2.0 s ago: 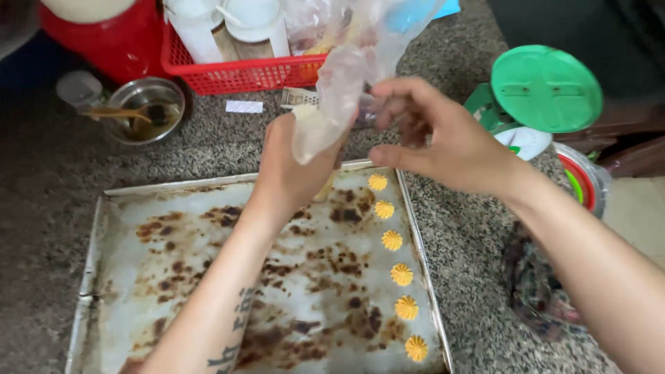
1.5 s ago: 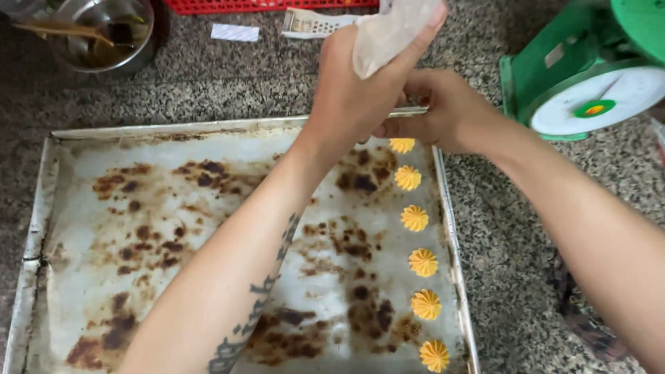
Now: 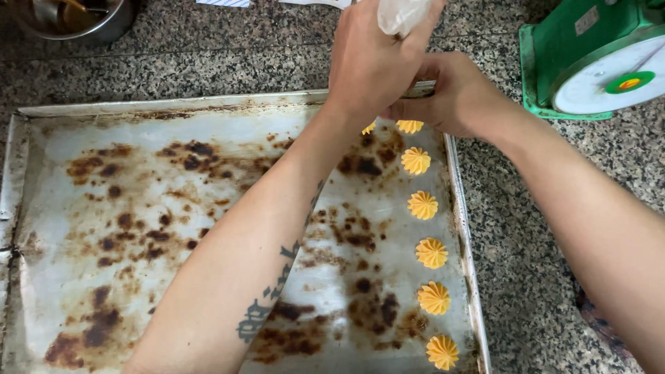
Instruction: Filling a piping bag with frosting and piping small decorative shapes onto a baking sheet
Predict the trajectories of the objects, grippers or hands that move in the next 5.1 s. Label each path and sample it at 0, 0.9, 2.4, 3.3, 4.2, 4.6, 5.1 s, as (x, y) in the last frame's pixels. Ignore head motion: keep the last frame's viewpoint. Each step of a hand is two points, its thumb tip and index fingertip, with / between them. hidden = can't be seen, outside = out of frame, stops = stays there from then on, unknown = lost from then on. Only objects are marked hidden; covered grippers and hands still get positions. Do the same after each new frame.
clear piping bag with yellow frosting: (400, 21) outside (349, 23) (296, 9) (298, 23) stops
left hand: outside outside/(408, 9) outside/(361, 30) outside/(343, 1) (317, 3)/(299, 50) (318, 0)/(304, 46) outside/(298, 42)
right hand: (382, 110)/(384, 98) (372, 78)/(382, 64) (344, 112)/(346, 97) (323, 87)/(332, 73) (310, 117)/(313, 101) stops

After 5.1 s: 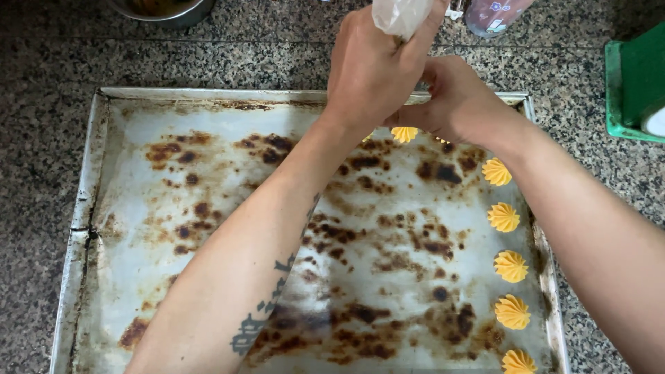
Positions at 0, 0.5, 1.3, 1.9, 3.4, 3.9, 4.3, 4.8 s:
clear piping bag with yellow frosting: (399, 22) (376, 15) (337, 18) (352, 14) outside outside hidden outside
left hand: (443, 4)/(398, 45) outside (373, 4)/(335, 69) (381, 1)/(339, 47) outside outside outside unknown
right hand: (380, 118)/(381, 100) (373, 92)/(367, 65) (336, 114)/(337, 99) (343, 116)/(342, 97) unknown

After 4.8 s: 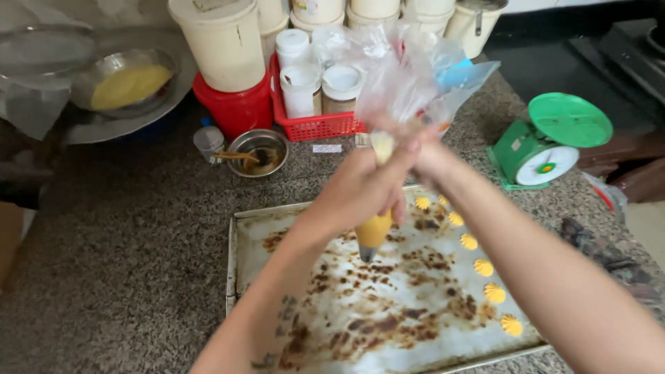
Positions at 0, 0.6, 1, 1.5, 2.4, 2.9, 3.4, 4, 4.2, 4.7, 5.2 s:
clear piping bag with yellow frosting: (382, 154) (314, 164) (315, 164) (325, 173) (331, 171) (331, 170) (299, 166) (304, 175) stops
left hand: (417, 146)/(428, 156) (336, 152)/(339, 176) (341, 153)/(341, 142) (344, 162)/(342, 148) (347, 164)/(346, 170) (348, 164)/(336, 183) (339, 154)/(336, 184) (321, 165)/(318, 150) (320, 165)/(318, 152) (322, 166)/(326, 163) (320, 166)/(322, 178)
right hand: (372, 102)/(379, 109) (341, 205)/(341, 185) (333, 211)/(344, 202) (338, 212)/(336, 203) (340, 211)/(345, 208) (340, 211)/(345, 207) (331, 199)/(346, 192) (320, 216)/(321, 210) stops

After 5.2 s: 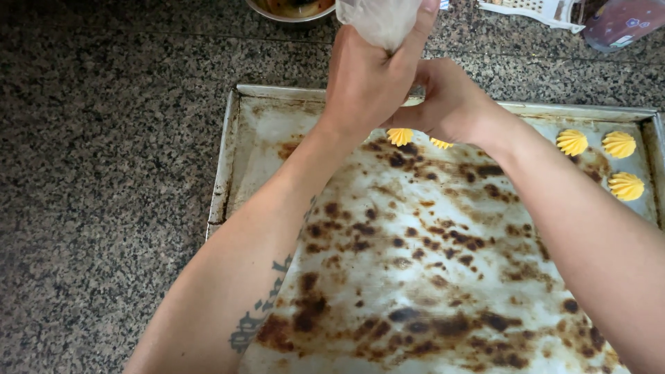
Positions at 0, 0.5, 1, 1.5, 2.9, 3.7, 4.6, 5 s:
clear piping bag with yellow frosting: (381, 29) (364, 10) (319, 14) (340, 30) outside (279, 15) (284, 12) (284, 11)
left hand: (429, 8)/(413, 45) outside/(394, 56) outside (372, 16)/(373, 15) outside/(355, 26) (300, 3)/(264, 69) outside/(269, 62) outside/(265, 60)
right hand: (378, 119)/(380, 106) (380, 107)/(384, 96) (337, 111)/(341, 100) (343, 117)/(341, 96) (328, 86)/(354, 70) (297, 110)/(298, 94) (301, 108)/(301, 95) (302, 108)/(299, 91)

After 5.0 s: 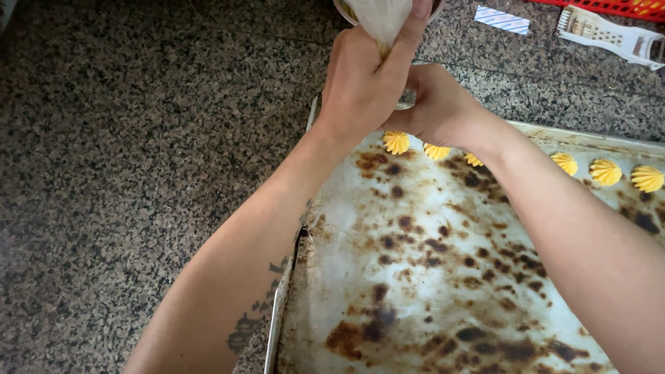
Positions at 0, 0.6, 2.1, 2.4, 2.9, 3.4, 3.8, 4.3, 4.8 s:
clear piping bag with yellow frosting: (382, 25) outside hidden outside outside outside outside outside outside
left hand: (426, 14)/(366, 72) outside outside unknown
right hand: (372, 119)/(369, 101) outside unknown

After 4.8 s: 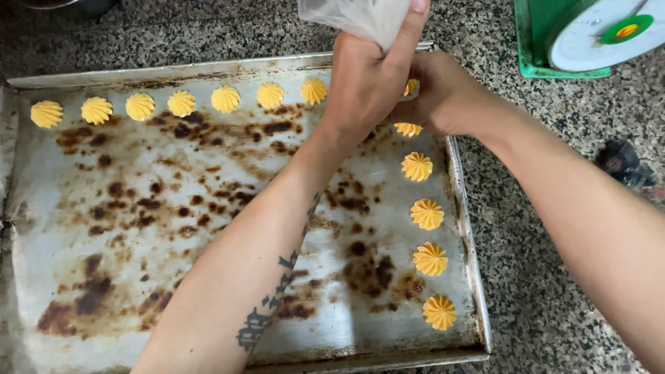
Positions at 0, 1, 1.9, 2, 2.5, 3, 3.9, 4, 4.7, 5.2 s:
clear piping bag with yellow frosting: (369, 23) (369, 19) outside outside (324, 21) (332, 26) (334, 24) (333, 24) outside (270, 21)
left hand: (424, 7)/(408, 44) (422, 2)/(386, 49) outside/(395, 42) outside/(390, 52) (371, 4)/outside (371, 12)/(382, 27) (373, 9)/(375, 25) (373, 9)/(377, 23) outside/(284, 37) (308, 10)/(268, 61)
right hand: (380, 117)/(373, 95) (380, 117)/(370, 92) (366, 90)/(370, 67) (355, 89)/(384, 76) (350, 116)/(333, 84) (344, 119)/(339, 95) (339, 109)/(336, 89) (337, 108)/(334, 89) (297, 107)/(298, 93) (312, 114)/(302, 93)

